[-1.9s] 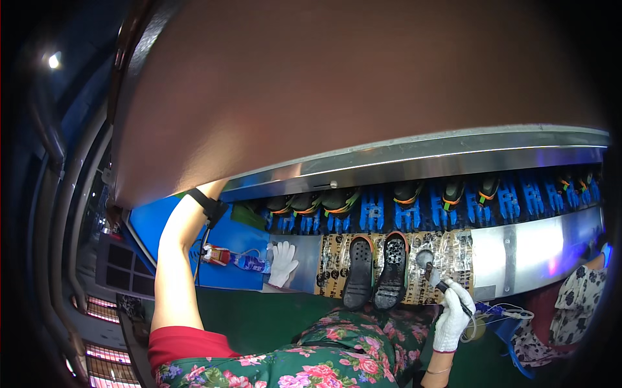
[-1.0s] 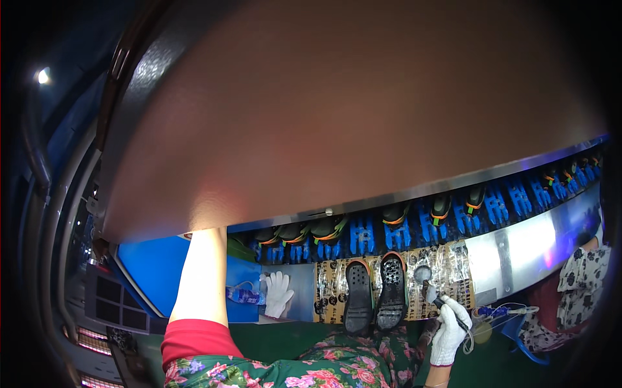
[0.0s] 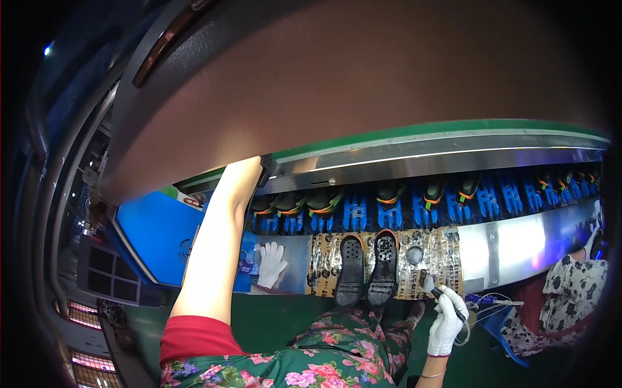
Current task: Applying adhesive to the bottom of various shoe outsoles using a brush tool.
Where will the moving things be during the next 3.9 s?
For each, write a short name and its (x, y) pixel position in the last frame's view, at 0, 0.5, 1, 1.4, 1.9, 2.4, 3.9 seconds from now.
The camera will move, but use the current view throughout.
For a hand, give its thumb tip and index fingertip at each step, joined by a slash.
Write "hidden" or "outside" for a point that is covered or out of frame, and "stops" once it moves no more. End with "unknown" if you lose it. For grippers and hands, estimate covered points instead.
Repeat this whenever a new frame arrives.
glue brush with feed tube: (437, 293) (446, 287) (445, 268) (419, 272) (442, 230) (450, 232) (393, 292)
black outsole with orange heel: hidden (342, 140) (351, 238) (395, 271) (420, 268) (425, 267) (388, 251)
left hand: (304, 128)/(305, 119) (326, 119)/(326, 111) (348, 240)/(360, 239) (381, 288)/(407, 270) (380, 257)/(427, 244) (386, 261)/(432, 246) (347, 254)/(415, 261)
right hand: (442, 299)/(446, 289) (454, 292)/(455, 282) (459, 273)/(458, 258) (429, 287)/(433, 267) (439, 274)/(440, 262) (437, 287)/(432, 271) (404, 324)/(397, 315)

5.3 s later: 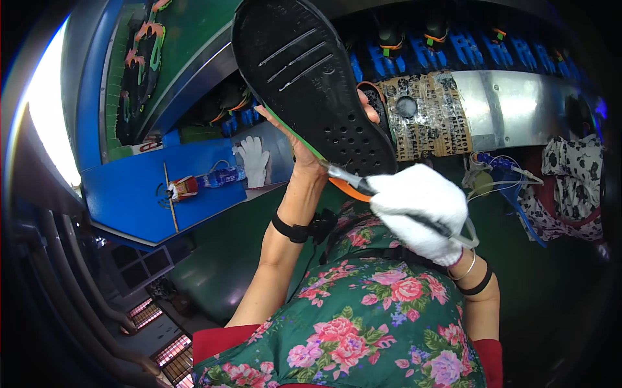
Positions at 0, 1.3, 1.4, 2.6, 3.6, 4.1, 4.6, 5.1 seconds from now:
glue brush with feed tube: (362, 184) (366, 183) (364, 185) (401, 172) (371, 214) (382, 185) (408, 141) (420, 129)
black outsole with orange heel: (316, 97) (317, 83) (317, 83) (338, 89) (392, 111) (395, 121) (387, 138) (389, 117)
left hand: (256, 117)/(355, 93) (281, 104)/(356, 73) (281, 103)/(357, 72) (285, 98)/(373, 83) (320, 68)/(404, 86) (361, 71)/(397, 97) (370, 134)/(391, 131) (342, 122)/(409, 111)
right hand: (382, 212)/(376, 201) (388, 222)/(369, 211) (386, 225)/(364, 216) (415, 201)/(416, 191) (403, 237)/(388, 227) (403, 211)/(394, 206) (428, 163)/(422, 151) (436, 174)/(433, 154)

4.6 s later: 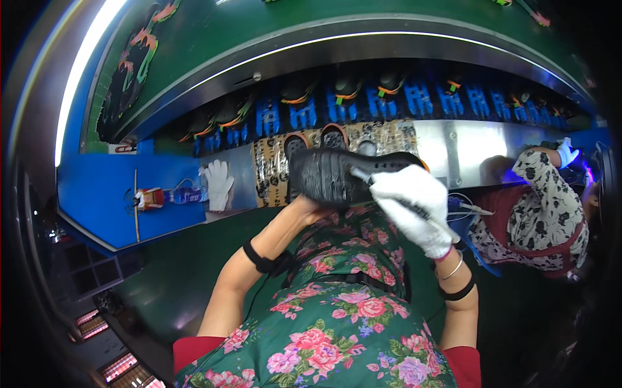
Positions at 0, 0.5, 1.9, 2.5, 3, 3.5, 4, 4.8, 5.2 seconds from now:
glue brush with feed tube: (369, 178) (381, 169) (362, 159) (361, 179) (335, 214) (345, 203) (332, 221) (356, 177) (402, 200)
black outsole with orange heel: (350, 177) (355, 158) (343, 130) (327, 127) (323, 126) (342, 130) (374, 138) (345, 155) (269, 146)
left hand: (336, 171)/(355, 170) (315, 158)/(373, 155) (312, 137)/(376, 134) (298, 126)/(368, 115) (294, 121)/(365, 113) (289, 120)/(364, 120) (324, 130)/(353, 136) (311, 148)/(354, 152) (229, 161)/(291, 142)
right hand: (384, 198)/(380, 188) (391, 205)/(389, 188) (367, 205)/(361, 191) (365, 222)/(361, 206) (351, 242)/(346, 233) (357, 237)/(352, 224) (354, 253)/(342, 246) (377, 210)/(362, 200) (419, 210)/(419, 198)

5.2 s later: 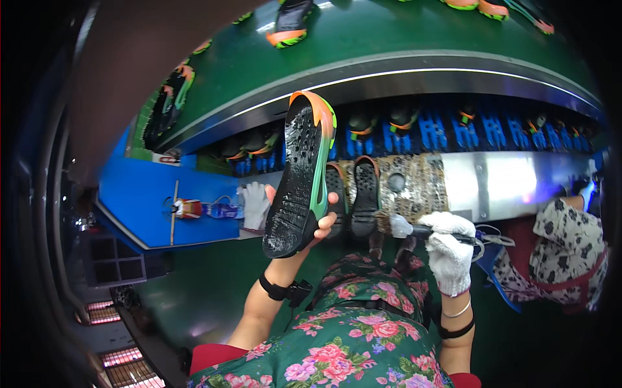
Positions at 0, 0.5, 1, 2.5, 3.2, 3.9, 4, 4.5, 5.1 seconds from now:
glue brush with feed tube: (418, 230) (416, 216) (406, 210) (404, 199) (406, 152) (363, 188) (385, 172) (358, 199) (371, 203)
black outsole with orange heel: (301, 175) (244, 159) hidden hidden hidden hidden hidden hidden hidden
black outsole with orange heel: (293, 21) hidden hidden (332, 174) (386, 205) (378, 187) (375, 196) (371, 189) (370, 191)
left hand: (265, 185)/(320, 172) (204, 184)/(259, 154) (188, 113)/(198, 113) (329, 185)/(349, 173) (342, 197)/(398, 186) (337, 196)/(392, 190) (342, 197)/(393, 191) (341, 206)/(388, 208) (344, 196)/(383, 192)
right hand: (433, 239)/(434, 228) (428, 221)/(426, 209) (415, 214)/(415, 203) (421, 213)/(418, 193) (398, 213)/(399, 199) (373, 236)/(372, 222) (375, 235)/(375, 220) (371, 241)/(360, 220) (381, 243)/(373, 227)

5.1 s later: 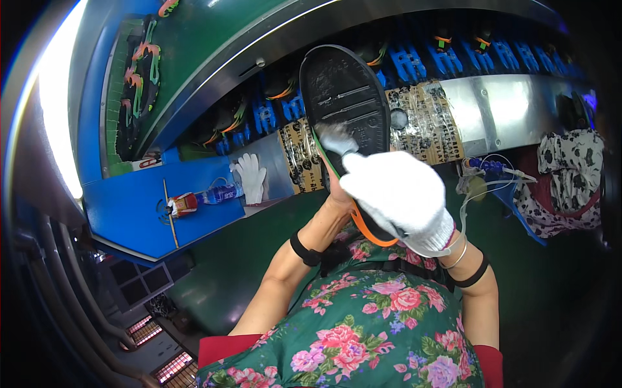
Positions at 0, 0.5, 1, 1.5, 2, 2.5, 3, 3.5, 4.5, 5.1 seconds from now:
glue brush with feed tube: (347, 150) (351, 179) (350, 184) (356, 189) (355, 188) (364, 189) (356, 198) (359, 197) (370, 186) (353, 226)
black outsole with orange heel: (350, 136) (339, 134) (328, 120) (316, 116) (304, 113) (298, 106) (308, 102) (313, 102) (340, 108) (381, 132)
left hand: (328, 148)/(371, 134) (290, 148)/(379, 149) (295, 135)/(364, 119) (277, 131)/(353, 121) (278, 124)/(343, 117) (284, 118)/(344, 115) (283, 121)/(347, 107) (281, 115)/(352, 107) (280, 98)/(370, 106) (331, 96)/(388, 123)
right hand: (371, 195)/(354, 179) (371, 214)/(360, 200) (375, 222)/(357, 209) (374, 211)/(372, 204) (375, 213)/(370, 201) (381, 215)/(377, 203) (375, 233)/(360, 222) (379, 231)/(369, 219) (384, 221)/(379, 211) (383, 240)/(369, 231)

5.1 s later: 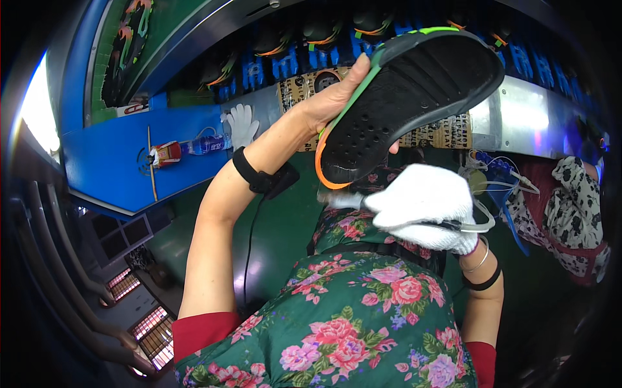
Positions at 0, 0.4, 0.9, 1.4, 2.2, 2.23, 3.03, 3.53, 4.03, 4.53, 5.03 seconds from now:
glue brush with feed tube: (358, 202) (366, 185) (407, 120) (407, 103) (365, 90) (372, 90) (362, 104) (346, 166) (353, 164) (349, 190) (355, 165)
black outsole with orange heel: (403, 102) (384, 106) (378, 98) (373, 91) (375, 85) (373, 83) (332, 59) (320, 57) (333, 54) (370, 63) (416, 79)
left hand: (356, 49)/(410, 94) (355, 55)/(405, 99) (375, 106)/(400, 101) (323, 105)/(393, 94) (342, 94)/(403, 94) (341, 91)/(401, 90) (290, 67)/(388, 47) (278, 62)/(377, 35) (275, 64)/(371, 41) (297, 64)/(385, 62) (326, 75)/(371, 82)
right hand: (388, 222)/(376, 212) (393, 198)/(384, 189) (427, 139)/(423, 131) (424, 148)/(423, 128) (401, 139)/(385, 107) (404, 138)/(392, 107) (369, 168)/(353, 148) (375, 193)/(363, 180) (372, 202)/(356, 195) (370, 215)/(367, 206) (377, 219)/(354, 205)

